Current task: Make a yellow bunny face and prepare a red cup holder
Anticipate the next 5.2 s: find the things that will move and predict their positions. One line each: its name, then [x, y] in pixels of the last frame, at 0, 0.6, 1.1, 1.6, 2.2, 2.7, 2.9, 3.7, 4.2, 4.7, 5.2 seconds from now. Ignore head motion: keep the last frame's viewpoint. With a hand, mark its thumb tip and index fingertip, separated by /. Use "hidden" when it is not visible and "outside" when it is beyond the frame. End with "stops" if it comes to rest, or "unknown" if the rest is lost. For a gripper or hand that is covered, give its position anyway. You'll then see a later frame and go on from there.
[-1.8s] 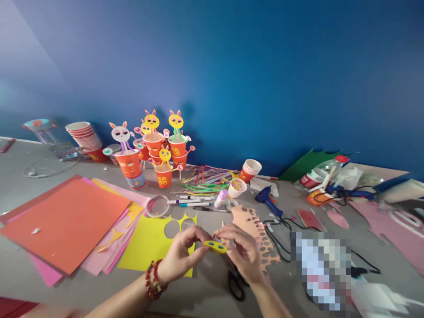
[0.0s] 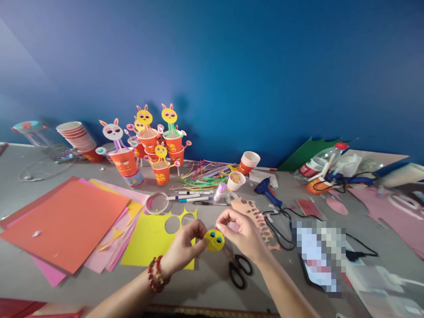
yellow paper bunny face: [214, 240] [213, 240] [213, 239] [213, 239] [213, 239] [210, 231] stops
pink paper bunny ear: [217, 226] [216, 225] [216, 224] [216, 224] [216, 224] [210, 216] [208, 214] [206, 215] [204, 213] [206, 215] [208, 217]
left hand: [210, 240]/[204, 240] [210, 238]/[203, 238] [210, 238]/[203, 238] [209, 237]/[203, 237] [210, 238]/[203, 238] [208, 230]/[201, 231] [206, 229]/[199, 230] [206, 228]/[199, 231] [205, 227]/[199, 229] [205, 227]/[199, 230] [205, 230]/[200, 234]
right hand: [219, 224]/[219, 226] [219, 229]/[215, 219] [218, 230]/[213, 217] [217, 230]/[213, 218] [217, 229]/[212, 217] [216, 232]/[215, 217] [214, 229]/[215, 229] [212, 228]/[215, 229] [225, 219]/[227, 230] [216, 223]/[217, 226] [208, 224]/[215, 228]

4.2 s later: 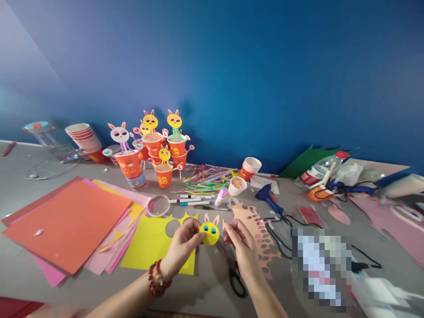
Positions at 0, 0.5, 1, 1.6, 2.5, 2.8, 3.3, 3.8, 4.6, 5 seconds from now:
yellow paper bunny face: [209, 233] [210, 234] [210, 236] [210, 237] [211, 238] [210, 238] [211, 237] [211, 237] [211, 241] [207, 248]
pink paper bunny ear: [217, 220] [217, 221] [219, 224] [220, 225] [220, 226] [219, 226] [220, 225] [219, 224] [216, 225] [212, 230]
pink paper bunny ear: [206, 217] [207, 219] [210, 221] [210, 222] [210, 223] [210, 223] [210, 223] [209, 221] [204, 226] [200, 231]
right hand: [226, 223]/[228, 235] [218, 227]/[218, 231] [209, 228]/[216, 232] [210, 228]/[215, 233] [209, 228]/[213, 232] [209, 227]/[213, 232] [209, 227]/[214, 232] [214, 229]/[217, 233] [213, 240]/[218, 246] [210, 247]/[219, 253]

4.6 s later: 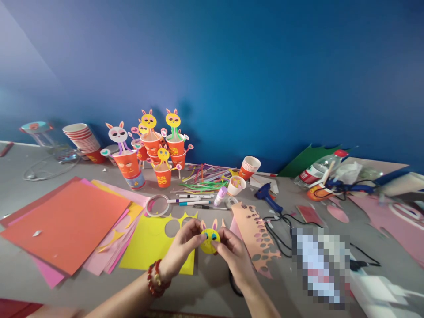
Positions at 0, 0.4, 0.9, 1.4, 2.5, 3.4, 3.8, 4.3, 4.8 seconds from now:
yellow paper bunny face: [210, 241] [207, 247] [204, 243] [203, 245] [204, 251] [206, 249] [205, 249] [209, 255] [214, 264]
black-handled scissors: [232, 277] [232, 277] [235, 265] [242, 261] [219, 258] [220, 265] [223, 249] [225, 229] [235, 227]
pink paper bunny ear: [215, 224] [211, 229] [205, 226] [204, 225] [203, 231] [206, 229] [205, 230] [212, 237] [224, 236]
pink paper bunny ear: [203, 225] [199, 231] [194, 228] [192, 229] hidden hidden hidden hidden hidden
left hand: [206, 234]/[203, 234] [209, 235]/[204, 239] [205, 229]/[199, 235] [203, 231]/[197, 237] [202, 238]/[198, 243] [206, 235]/[201, 239] [205, 235]/[200, 239] [212, 242]/[206, 247] [214, 255]/[213, 257]
right hand: [212, 239]/[217, 246] [209, 246]/[218, 253] [240, 275]/[242, 273] [245, 270]/[244, 271] [218, 276]/[223, 275] [212, 269]/[220, 271] [219, 259]/[221, 262] [210, 239]/[217, 236] [222, 234]/[229, 234]

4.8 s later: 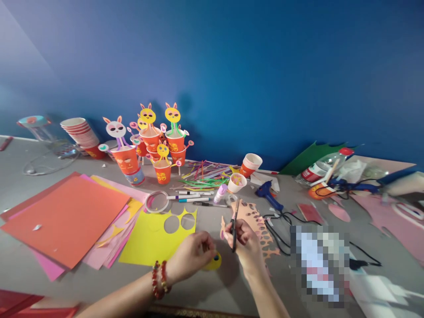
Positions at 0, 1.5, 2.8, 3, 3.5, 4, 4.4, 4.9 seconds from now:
black-handled scissors: [235, 225] [223, 251] [215, 256] stops
pink paper bunny ear: [223, 233] [210, 235] stops
left hand: [213, 252]/[212, 253] [209, 229]/[206, 240] stops
right hand: [221, 231]/[229, 232] [219, 257]/[221, 262] [213, 270]/[216, 276] [213, 269]/[217, 276] [214, 267]/[220, 275] [214, 267]/[221, 275] [215, 268]/[223, 278] [213, 265]/[224, 275]

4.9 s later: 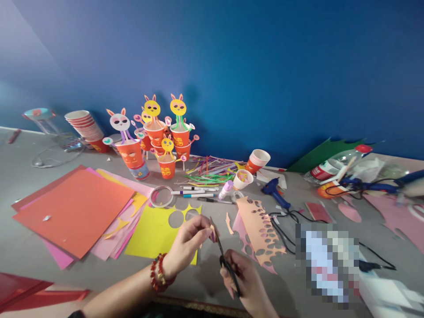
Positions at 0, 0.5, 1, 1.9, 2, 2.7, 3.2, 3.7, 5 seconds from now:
yellow paper bunny face: hidden hidden hidden [205, 232] [205, 232] [205, 232] [209, 230] hidden [220, 254]
black-handled scissors: [223, 255] [231, 254] [241, 259] [232, 255] [232, 257] [244, 281] stops
pink paper bunny ear: [213, 232] [213, 230] [213, 230] [196, 221] [198, 223] [218, 237] [230, 234] [229, 234] hidden
left hand: [213, 227]/[210, 240] [211, 225]/[211, 236] [212, 226]/[210, 235] [195, 217]/[194, 225] [197, 220]/[196, 228] [209, 233]/[209, 231] [205, 236]/[209, 226] [203, 220]/[208, 222] [215, 246]/[225, 251]
right hand: [218, 262]/[229, 272] [227, 264]/[229, 268] [242, 263]/[248, 265] [245, 267]/[246, 262] [243, 265]/[244, 262] [220, 234]/[221, 241] [234, 232]/[233, 237] [235, 232]/[233, 238] [234, 260]/[233, 265]

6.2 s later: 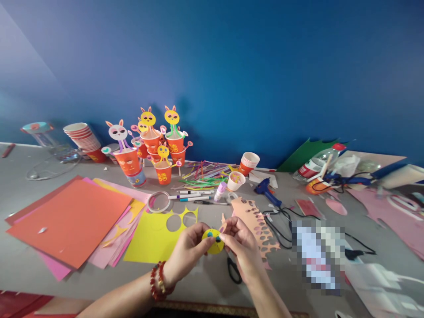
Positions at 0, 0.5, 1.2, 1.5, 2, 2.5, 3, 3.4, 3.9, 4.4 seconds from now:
yellow paper bunny face: [213, 241] [213, 241] [213, 242] [213, 243] [213, 243] [210, 239] [195, 221] [196, 221] [203, 232] [208, 249]
pink paper bunny ear: [221, 229] [222, 228] [222, 228] [222, 229] [223, 230] [220, 227] [203, 210] [203, 210] [209, 221] [215, 241]
pink paper bunny ear: hidden hidden hidden hidden hidden hidden hidden [201, 238] [220, 229] hidden
left hand: [217, 236]/[211, 241] [217, 235]/[211, 240] [216, 235]/[210, 241] [217, 236]/[210, 241] [217, 237]/[211, 243] [214, 233]/[209, 237] [198, 217]/[195, 221] [197, 217]/[195, 221] [204, 227]/[202, 229] [210, 245]/[210, 243]
right hand: [220, 231]/[224, 228] [220, 231]/[225, 229] [220, 231]/[224, 230] [220, 233]/[224, 228] [220, 232]/[222, 227] [222, 229]/[220, 224] [204, 247]/[199, 241] [204, 243]/[200, 241] [223, 234]/[225, 235] [221, 247]/[221, 252]

